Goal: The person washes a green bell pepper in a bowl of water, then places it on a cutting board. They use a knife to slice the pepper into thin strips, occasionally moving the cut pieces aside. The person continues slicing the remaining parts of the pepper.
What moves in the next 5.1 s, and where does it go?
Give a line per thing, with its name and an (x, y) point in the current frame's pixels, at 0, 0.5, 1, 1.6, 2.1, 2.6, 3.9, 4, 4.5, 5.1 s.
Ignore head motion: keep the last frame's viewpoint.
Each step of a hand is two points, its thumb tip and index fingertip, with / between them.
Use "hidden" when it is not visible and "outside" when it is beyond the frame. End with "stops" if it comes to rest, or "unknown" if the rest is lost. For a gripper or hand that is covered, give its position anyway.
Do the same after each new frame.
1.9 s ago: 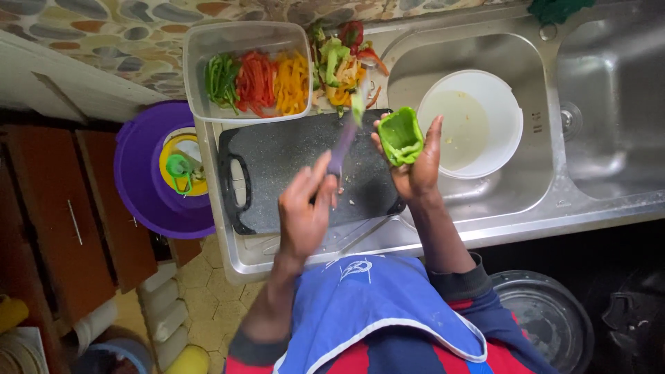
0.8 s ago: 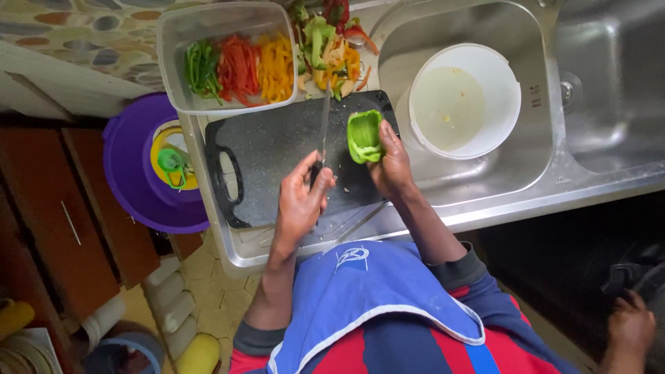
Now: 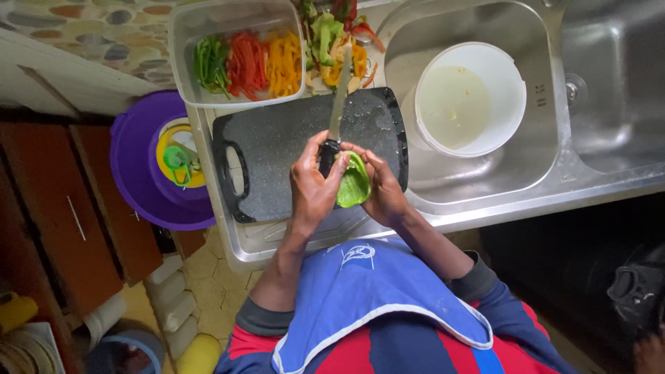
black-handled kitchen knife: (335, 130) (322, 175) (309, 185) (319, 181) (322, 179) (327, 174) (331, 159) (331, 160) (327, 173) (314, 199)
green bell pepper half: (351, 180) (362, 163) (348, 155) (341, 161) (351, 156) (343, 152) stops
left hand: (346, 154)/(328, 130) (327, 204)/(318, 183) (316, 206)/(304, 188) (324, 202)/(312, 183) (327, 201)/(316, 180) (327, 203)/(321, 177) (320, 199)/(331, 161) (319, 199)/(330, 162) (317, 218)/(326, 178) (307, 231)/(308, 197)
right hand: (371, 153)/(346, 145) (369, 152)/(362, 139) (354, 147)/(359, 137) (344, 152)/(338, 140) (356, 156)/(371, 138) (342, 187)/(356, 127) (340, 173)/(354, 137) (341, 173)/(352, 139) (345, 174)/(343, 162) (344, 172)/(346, 151)

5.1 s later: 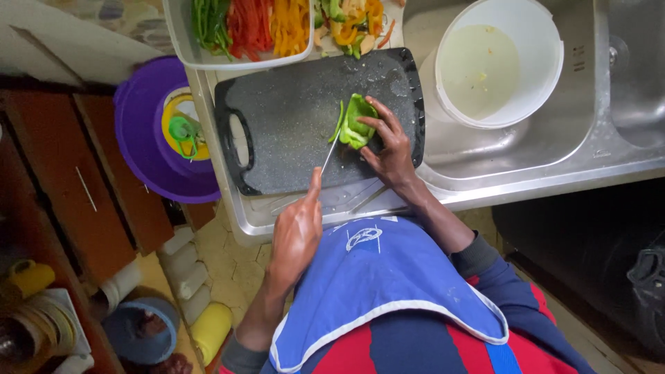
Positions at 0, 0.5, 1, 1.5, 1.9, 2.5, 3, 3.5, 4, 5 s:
black-handled kitchen knife: (322, 171) (336, 147) (340, 145) (346, 141) (350, 130) (345, 144) (337, 169) (348, 142) (352, 123) (332, 174)
left hand: (314, 205)/(316, 169) (330, 188)/(329, 151) (338, 185)/(338, 149) (342, 182)/(345, 142) (343, 177)/(348, 132) (338, 190)/(343, 148) (328, 217)/(333, 175) (348, 181)/(349, 143) (350, 162)/(353, 127) (331, 214)/(331, 178)
right hand: (355, 143)/(357, 121) (363, 126)/(385, 106) (365, 123)/(373, 111) stops

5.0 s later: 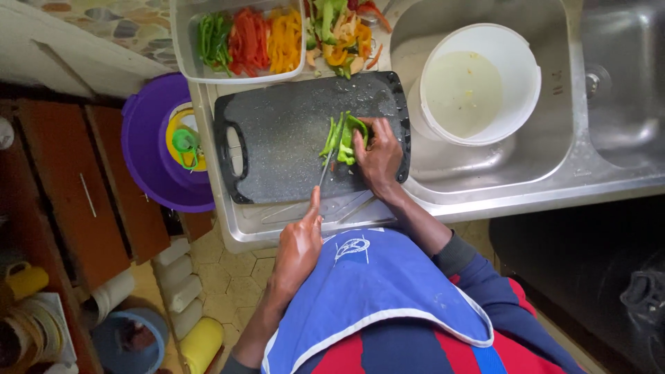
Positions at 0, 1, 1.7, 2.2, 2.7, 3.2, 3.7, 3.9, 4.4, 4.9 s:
black-handled kitchen knife: (320, 184) (331, 163) (336, 162) (351, 161) (360, 166) (366, 165) (352, 162) (341, 170) (328, 173) (349, 160)
green bell pepper half: (352, 138) (358, 131) (373, 133) (380, 126) (384, 133) (384, 135) (366, 135) (376, 137) (381, 151) (370, 138)
left hand: (317, 222)/(319, 188) (331, 202)/(332, 168) (331, 197)/(333, 164) (347, 191)/(351, 161) (350, 195)/(356, 171) (355, 185)/(364, 168) (341, 182)/(349, 166) (332, 186)/(341, 169) (316, 197)/(324, 181) (343, 188)/(346, 163)
right hand: (356, 133)/(359, 123) (368, 127)/(370, 115) (385, 119)/(381, 108) (397, 124)/(379, 110) (431, 115)/(390, 118) (427, 112)/(381, 124) (410, 116)/(369, 124) (352, 143)/(360, 114) (384, 142)/(382, 121) (380, 145)/(392, 146)

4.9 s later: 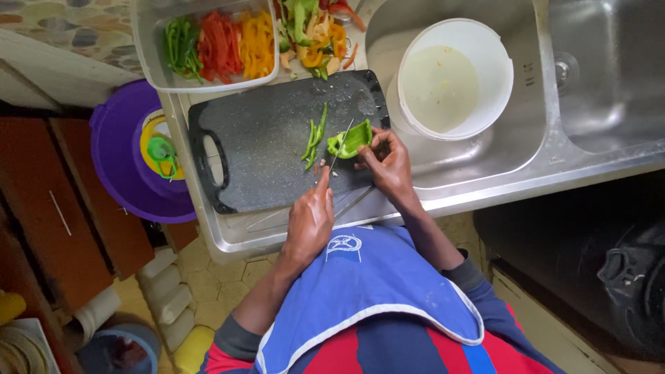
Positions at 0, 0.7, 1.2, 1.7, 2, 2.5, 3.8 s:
black-handled kitchen knife: (331, 164) (343, 166) (342, 157) (332, 148) (332, 141) (332, 152) (327, 148)
green bell pepper half: (351, 140) (361, 138) (363, 137) (362, 140) (360, 136) (361, 136) (367, 152)
left hand: (328, 192)/(328, 167) (333, 198)/(341, 165) (331, 193)/(341, 162) (327, 172)/(328, 163) (329, 158)/(332, 156) (328, 166)/(333, 168) (322, 180)/(319, 158)
right hand: (362, 147)/(373, 146) (354, 151)/(384, 120) (357, 147)/(383, 130) (347, 152)/(365, 121) (351, 146)/(361, 120) (352, 146)/(362, 121) (367, 153)/(370, 151)

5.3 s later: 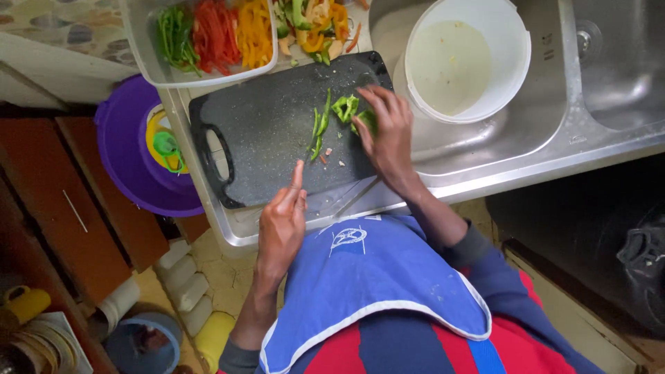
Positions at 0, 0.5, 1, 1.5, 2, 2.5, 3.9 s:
black-handled kitchen knife: (306, 156) (278, 158) (324, 157) (289, 141) (317, 150) (314, 140) (318, 129)
green bell pepper half: (365, 124) (365, 124) (365, 124) (339, 124) (331, 124) (335, 114) (330, 120)
bunch of thin green pepper strips: (319, 126) (319, 126) (319, 126) (291, 128) stops
pithy green pepper end piece: (345, 107) (311, 13) hidden hidden hidden hidden hidden
left hand: (300, 194)/(299, 164) (283, 192)/(271, 163) (320, 193)/(321, 160) (295, 177)/(287, 148) (317, 177)/(315, 147) (313, 175)/(309, 146) (308, 172)/(316, 131)
right hand: (353, 116)/(359, 90) (306, 26)/outside (355, 97)/(359, 74) (348, 127)/(354, 104) (329, 152)/(346, 100) (331, 137)/(359, 90) (326, 143)/(333, 114)

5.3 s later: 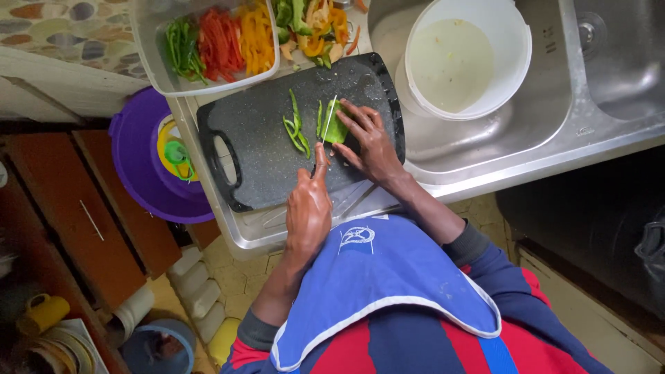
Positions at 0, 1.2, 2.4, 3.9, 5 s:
black-handled kitchen knife: (323, 142) (311, 176) (327, 129) (282, 159) (284, 156)
green bell pepper half: (335, 123) (333, 121) (336, 122) (321, 112) (320, 110)
left hand: (316, 187)/(320, 146) (302, 220)/(306, 178) (319, 171)/(324, 133) (286, 195)/(284, 163) (285, 189)/(284, 160)
right hand: (334, 144)/(336, 113) (334, 144)/(337, 110) (334, 144)/(337, 110) (326, 136)/(315, 101) (324, 134)/(313, 100)

